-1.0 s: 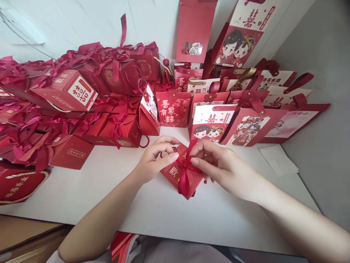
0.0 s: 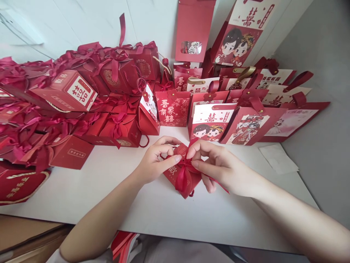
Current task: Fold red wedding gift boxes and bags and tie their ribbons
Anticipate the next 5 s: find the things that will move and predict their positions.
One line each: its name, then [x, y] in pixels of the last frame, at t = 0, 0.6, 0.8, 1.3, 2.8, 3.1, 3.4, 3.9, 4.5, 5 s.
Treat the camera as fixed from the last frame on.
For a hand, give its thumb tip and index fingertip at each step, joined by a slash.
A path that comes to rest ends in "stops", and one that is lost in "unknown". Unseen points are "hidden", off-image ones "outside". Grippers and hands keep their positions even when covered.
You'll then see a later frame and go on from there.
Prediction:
small red gift box with satin ribbon and cord handles: [183, 172] [181, 171] [182, 171] [181, 171] [185, 176] [191, 184] [192, 186] [191, 185] [184, 180] [182, 175]
left hand: [180, 157]/[167, 166] [176, 149]/[172, 164] [176, 149]/[170, 164] [179, 150]/[167, 162] [174, 160]/[178, 149] [178, 156]/[178, 158] [182, 164]/[185, 163] [186, 173]/[184, 171] [174, 180]/[183, 172] [184, 169]/[181, 166]
right hand: [192, 160]/[190, 161] [205, 164]/[190, 168] [198, 161]/[192, 165] [196, 165]/[193, 168] [197, 162]/[188, 158] [201, 155]/[194, 156] [206, 170]/[198, 163] [199, 163]/[200, 165] [207, 162]/[200, 162] [193, 152]/[201, 165]

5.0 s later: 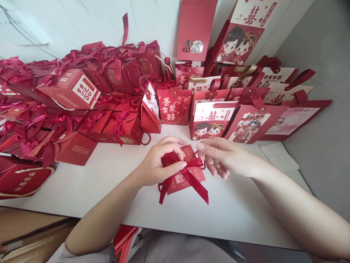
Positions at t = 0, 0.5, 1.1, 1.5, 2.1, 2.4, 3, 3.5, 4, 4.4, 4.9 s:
left hand: [185, 165]/[182, 162] [178, 166]/[180, 167] [180, 170]/[181, 163] [177, 168]/[178, 165] [180, 171]/[176, 160] [176, 167]/[171, 164] [178, 160]/[165, 168] [175, 161]/[165, 170] [172, 164]/[163, 171] [175, 162]/[163, 171] [187, 168]/[172, 171]
right hand: [194, 148]/[202, 161] [195, 162]/[207, 168] [199, 188]/[215, 203] [205, 196]/[213, 208] [218, 196]/[222, 195] [204, 168]/[200, 160] [195, 167]/[208, 178] [194, 167]/[210, 175] [193, 167]/[207, 177] [196, 168]/[212, 174] [194, 151]/[200, 160]

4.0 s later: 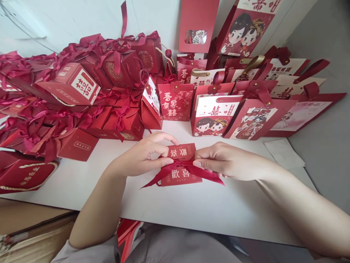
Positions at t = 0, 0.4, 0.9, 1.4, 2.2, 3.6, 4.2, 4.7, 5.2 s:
small red gift box with satin ribbon and cord handles: [180, 165] [182, 164] [183, 164] [184, 164] [182, 162] [187, 154] [186, 157] stops
left hand: [172, 160]/[164, 167] [175, 158]/[163, 167] [188, 165]/[173, 168] [188, 158]/[170, 167] [176, 146]/[171, 152] [174, 144]/[169, 157] [172, 149]/[166, 161] [170, 150]/[160, 161] [168, 153]/[159, 164]
right hand: [194, 164]/[208, 173] [197, 164]/[213, 171] [195, 147]/[201, 157] [191, 148]/[196, 150] [199, 156]/[201, 156] [202, 147]/[208, 154] [203, 156]/[210, 161] [200, 158]/[208, 161] [199, 158]/[206, 160]

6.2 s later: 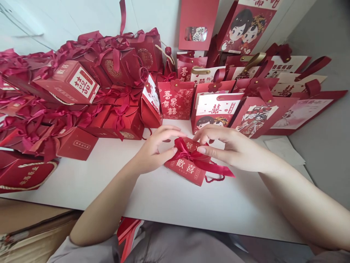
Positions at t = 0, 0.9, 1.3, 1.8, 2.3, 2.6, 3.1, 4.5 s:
small red gift box with satin ribbon and cord handles: [187, 161] [184, 163] [184, 163] [184, 163] [179, 154] [180, 155] stops
left hand: [177, 148]/[186, 137] [174, 141]/[170, 147] [178, 156]/[174, 156] [180, 158]/[168, 166] [176, 143]/[164, 157] [180, 150]/[159, 155] [179, 148]/[158, 155] [173, 139]/[164, 152]
right hand: [199, 149]/[203, 153] [204, 150]/[219, 157] [204, 164]/[210, 170] [205, 170]/[212, 182] [199, 157]/[207, 168] [194, 151]/[211, 160] [204, 144]/[207, 156] [221, 175]/[207, 160]

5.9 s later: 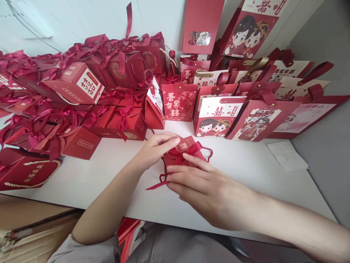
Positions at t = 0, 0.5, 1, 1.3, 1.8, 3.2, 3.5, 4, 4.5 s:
small red gift box with satin ribbon and cord handles: [183, 156] [183, 161] [186, 165] [187, 164] [188, 166] [185, 171] [185, 171] [192, 157] [194, 141]
left hand: [182, 139]/[184, 146] [188, 160]/[171, 155] [187, 171]/[174, 161] [187, 166]/[176, 165] [187, 174]/[180, 170] [180, 155]/[185, 149] [166, 130]/[169, 137] [163, 145]/[175, 133] [187, 162]/[186, 132]
right hand: [184, 192]/[169, 190] [207, 211]/[200, 220] [198, 159]/[201, 160] [195, 156]/[208, 160] [196, 157]/[210, 165] [210, 172]/[189, 136] [215, 201]/[202, 128] [199, 183]/[220, 127] [206, 163]/[213, 126]

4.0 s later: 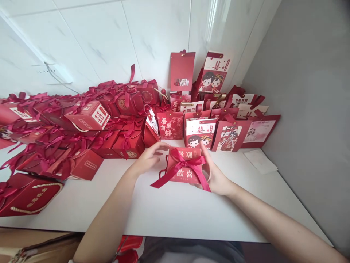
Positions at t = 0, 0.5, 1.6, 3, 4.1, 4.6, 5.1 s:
small red gift box with satin ribbon and cord handles: [184, 166] [186, 154] [182, 146] [173, 142] [173, 146] stops
left hand: [161, 160]/[170, 149] [181, 172]/[179, 147] [159, 147]/[172, 140] [167, 155]/[168, 142] [159, 149]/[165, 138] [158, 150]/[164, 138] [156, 148]/[162, 137]
right hand: [191, 188]/[203, 141] [196, 171]/[198, 141] [192, 153]/[189, 141] [182, 171]/[192, 144] [187, 159]/[184, 143] [187, 159]/[184, 143] [186, 159]/[180, 149]

